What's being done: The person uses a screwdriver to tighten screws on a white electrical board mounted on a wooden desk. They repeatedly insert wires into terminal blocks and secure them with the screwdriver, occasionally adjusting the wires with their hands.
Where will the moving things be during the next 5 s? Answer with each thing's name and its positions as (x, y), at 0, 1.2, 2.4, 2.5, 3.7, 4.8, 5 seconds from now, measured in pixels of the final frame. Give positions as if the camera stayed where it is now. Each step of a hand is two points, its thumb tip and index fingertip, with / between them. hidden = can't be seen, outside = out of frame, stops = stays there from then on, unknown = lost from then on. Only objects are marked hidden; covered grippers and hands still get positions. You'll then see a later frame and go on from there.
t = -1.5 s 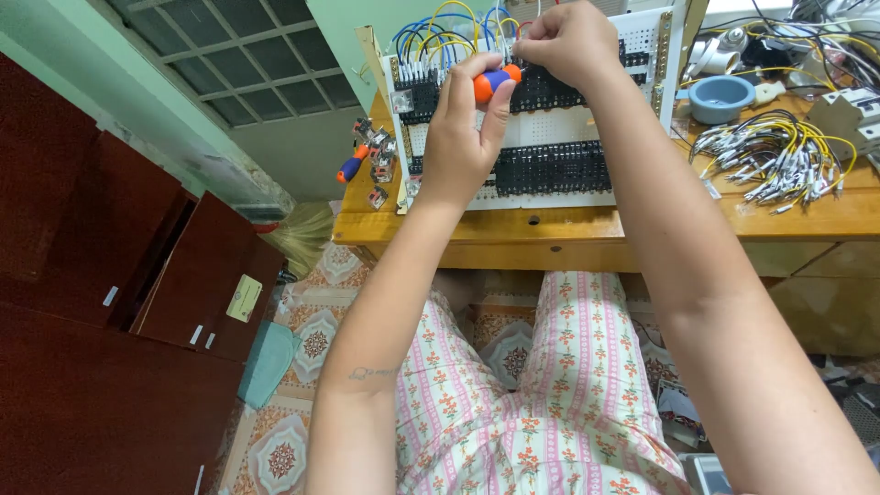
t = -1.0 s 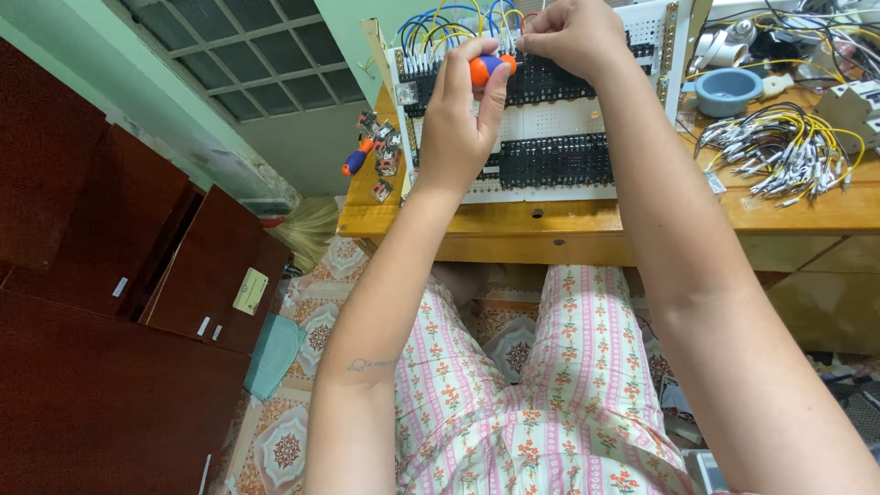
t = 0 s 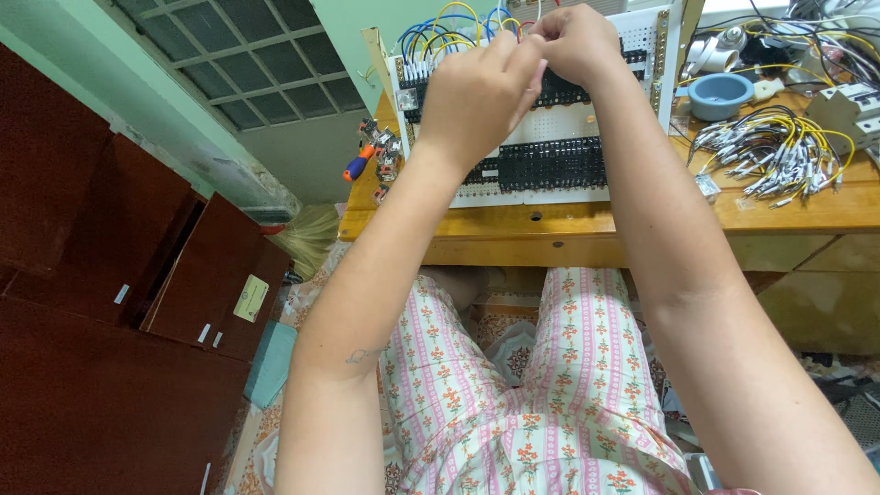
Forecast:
orange and blue screwdriver: hidden (527, 76) hidden hidden hidden (389, 306) (381, 325)
short red wire: (527, 25) hidden hidden hidden hidden (534, 2) (530, 7)
left hand: (537, 65)/(532, 51) (534, 70)/(521, 30) (537, 67)/(539, 52) (544, 51)/(543, 26) (559, 29)/outside (401, 318)/(386, 295) (398, 335)/(386, 314)
right hand: (537, 46)/(532, 52) (529, 34)/(531, 41) (536, 38)/(530, 13) (554, 44)/(537, 33) (550, 24)/(558, 15) (544, 26)/(549, 11) (539, 33)/(545, 20)

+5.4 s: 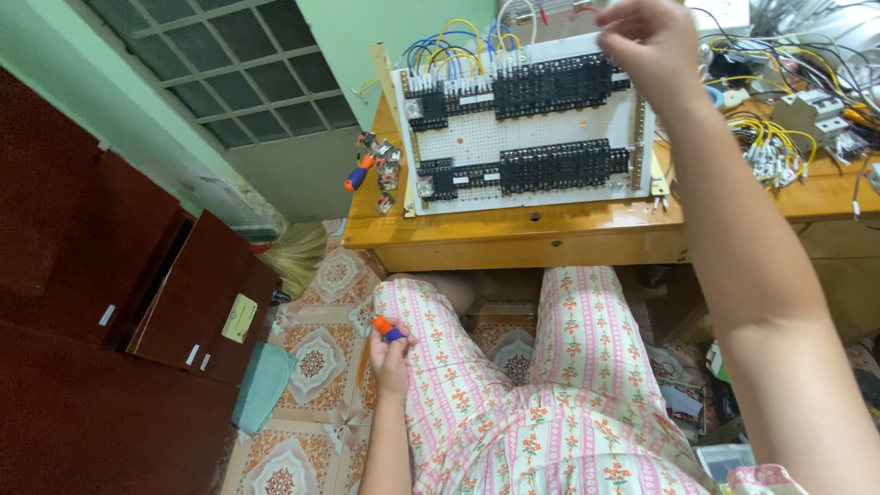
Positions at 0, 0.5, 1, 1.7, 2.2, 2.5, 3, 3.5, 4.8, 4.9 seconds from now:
orange and blue screwdriver: (386, 329) (387, 327) (391, 329) (395, 328) (399, 321) (409, 270) (508, 82) (513, 66) (494, 71) (495, 76)
short red wire: (634, 60) (784, 102) hidden hidden hidden hidden hidden hidden hidden hidden
white wire: (516, 3) (516, 3) (516, 3) (516, 3) (518, 1) (524, 3) (535, 23) (533, 25) hidden hidden
left hand: (406, 338)/(399, 323) (404, 338)/(398, 322) (408, 339)/(401, 325) (409, 337)/(397, 323) (403, 329)/(396, 312) (416, 279)/(410, 268) (521, 91)/(502, 74) (526, 71)/(510, 54) (498, 61)/(493, 65) (500, 69)/(493, 70)
right hand: (602, 39)/(597, 24) (765, 122)/(787, 100) (746, 140)/(774, 120) (531, 90)/(556, 46) (519, 62)/(534, 58) (527, 55)/(535, 55) (524, 57)/(531, 54) (523, 59)/(529, 54) (555, 4)/outside (537, 19)/(524, 8)

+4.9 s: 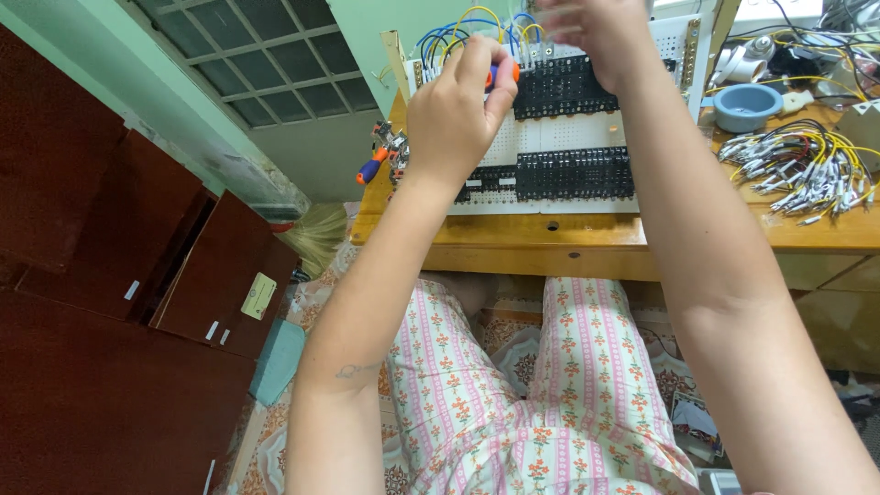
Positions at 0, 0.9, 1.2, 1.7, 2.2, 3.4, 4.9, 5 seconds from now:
orange and blue screwdriver: (500, 74) (521, 75) (527, 76) (526, 72) (426, 313) (450, 339) (456, 157) (473, 115)
white wire: hidden (569, 16) (566, 7) (534, 4) (852, 38) (844, 92) (816, 125) (816, 125)
left hand: (506, 67)/(498, 67) (523, 91)/(529, 53) (534, 71)/(517, 53) (539, 78)/(526, 46) (406, 316)/(418, 307) (434, 340)/(445, 337) (456, 168)/(458, 137) (479, 129)/(465, 92)
right hand: (560, 3)/outside (536, 48)/(531, 37) (526, 53)/(525, 38) (536, 33)/(538, 10) (829, 67)/(825, 62) (831, 125)/(844, 109) (530, 42)/(543, 43) (532, 45)/(547, 45)

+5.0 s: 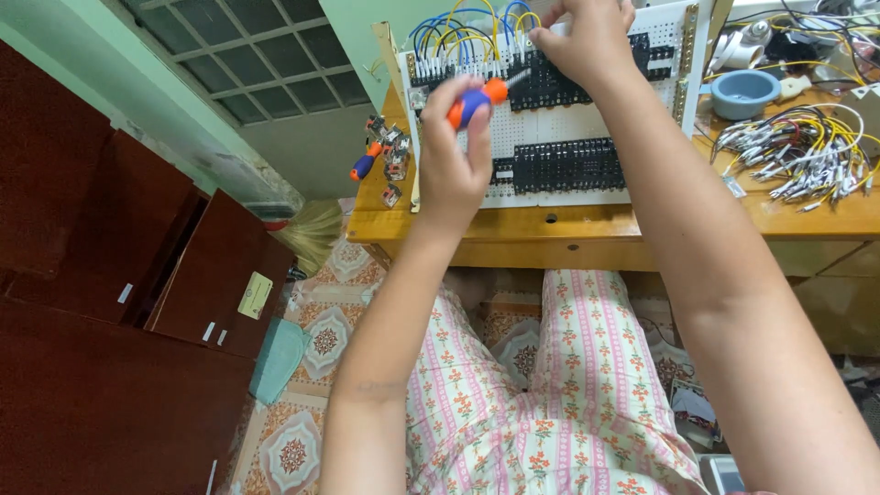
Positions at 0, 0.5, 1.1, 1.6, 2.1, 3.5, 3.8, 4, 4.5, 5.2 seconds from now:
orange and blue screwdriver: (477, 102) (520, 54) (517, 46) (514, 38) (497, 62) hidden hidden hidden (446, 285) (421, 337)
short yellow wire: (528, 15) (525, 10) (522, 8) (524, 8) (522, 7) (522, 6) (528, 7) (526, 3) (669, 45) outside
left hand: (485, 116)/(469, 77) (529, 68)/(525, 30) (552, 44)/(543, 24) (523, 39)/(507, 34) (499, 66)/(489, 56) (523, 46)/(494, 13) (533, 48)/(507, 17) (528, 46)/(510, 12) (424, 283)/(433, 260) (398, 339)/(410, 327)
right hand: (532, 30)/(548, 29) (528, 31)/(540, 36) (546, 37)/(538, 32) (529, 24)/(540, 27) (534, 23)/(536, 27) (534, 21)/(537, 27) (535, 21)/(541, 27) (534, 16)/(540, 23) outside (850, 143)/(875, 116)

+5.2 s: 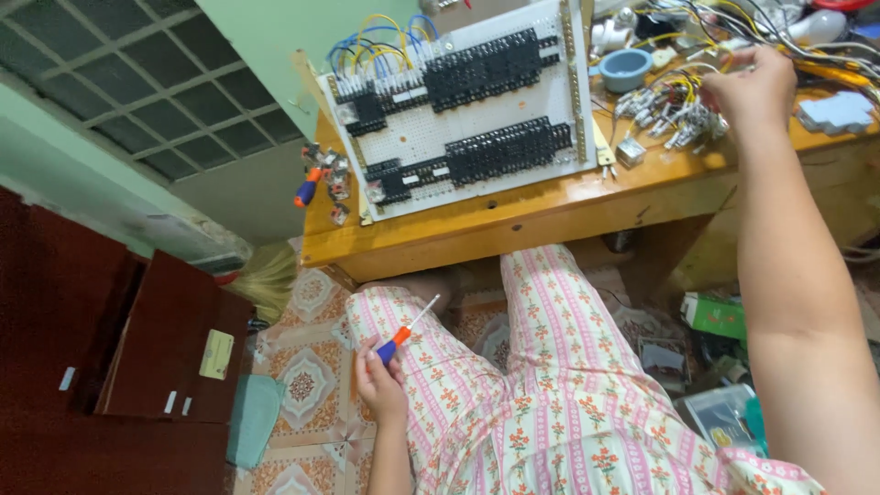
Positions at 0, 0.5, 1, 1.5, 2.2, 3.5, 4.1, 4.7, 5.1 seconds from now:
orange and blue screwdriver: (392, 345) (396, 347) (370, 344) (376, 358) (384, 367) (387, 372) stops
short yellow wire: (725, 66) (693, 82) hidden hidden hidden hidden hidden hidden hidden
left hand: (370, 352)/(380, 339) (378, 353)/(388, 339) (360, 356)/(362, 338) (388, 366)/(382, 345) (376, 357)/(394, 344) (374, 362)/(396, 346) (378, 362)/(398, 347) stops
right hand: (709, 98)/(721, 74) (678, 89)/(706, 79) (553, 284)/(544, 266) (528, 335)/(523, 321) (528, 334)/(524, 322) (529, 333)/(522, 321) (527, 332)/(527, 329) (530, 362)/(533, 355) (540, 326)/(536, 284)

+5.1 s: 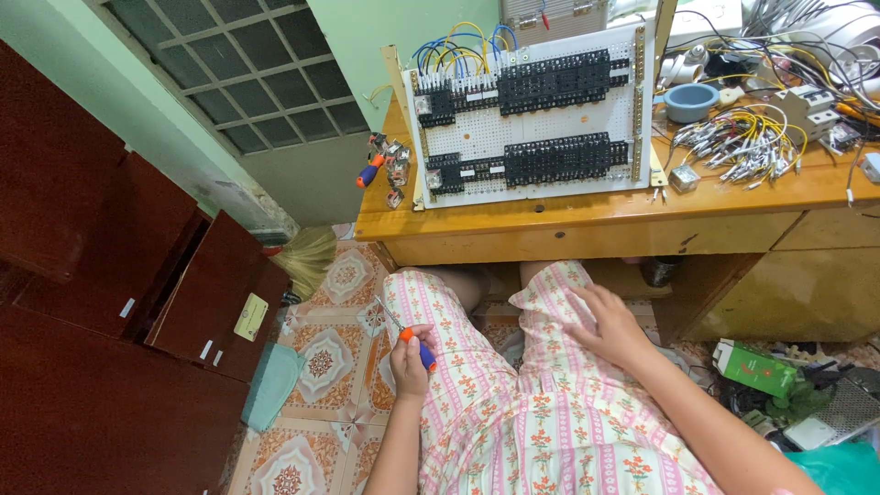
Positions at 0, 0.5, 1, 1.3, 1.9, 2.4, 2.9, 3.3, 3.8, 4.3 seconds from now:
orange and blue screwdriver: (419, 348) (420, 348) (420, 347) (420, 347) (455, 201) (485, 72) (485, 72) (485, 71) (484, 70) (469, 79)
left hand: (411, 336)/(430, 329) (413, 336)/(430, 329) (414, 335)/(431, 328) (415, 335)/(431, 328) (462, 205)/(458, 195) (491, 75)/(484, 56) (519, 74)/(524, 45) (531, 66)/(516, 23) (491, 67)/(486, 64) (479, 75)/(472, 72)
right hand: (566, 331)/(569, 290) (556, 353)/(585, 310) (550, 361)/(546, 339) (552, 346)/(551, 343) (563, 114)/(561, 113) (500, 66)/(519, 72) (520, 63)/(519, 67) (513, 63)/(514, 71) (503, 61)/(516, 67) (500, 62)/(514, 66)

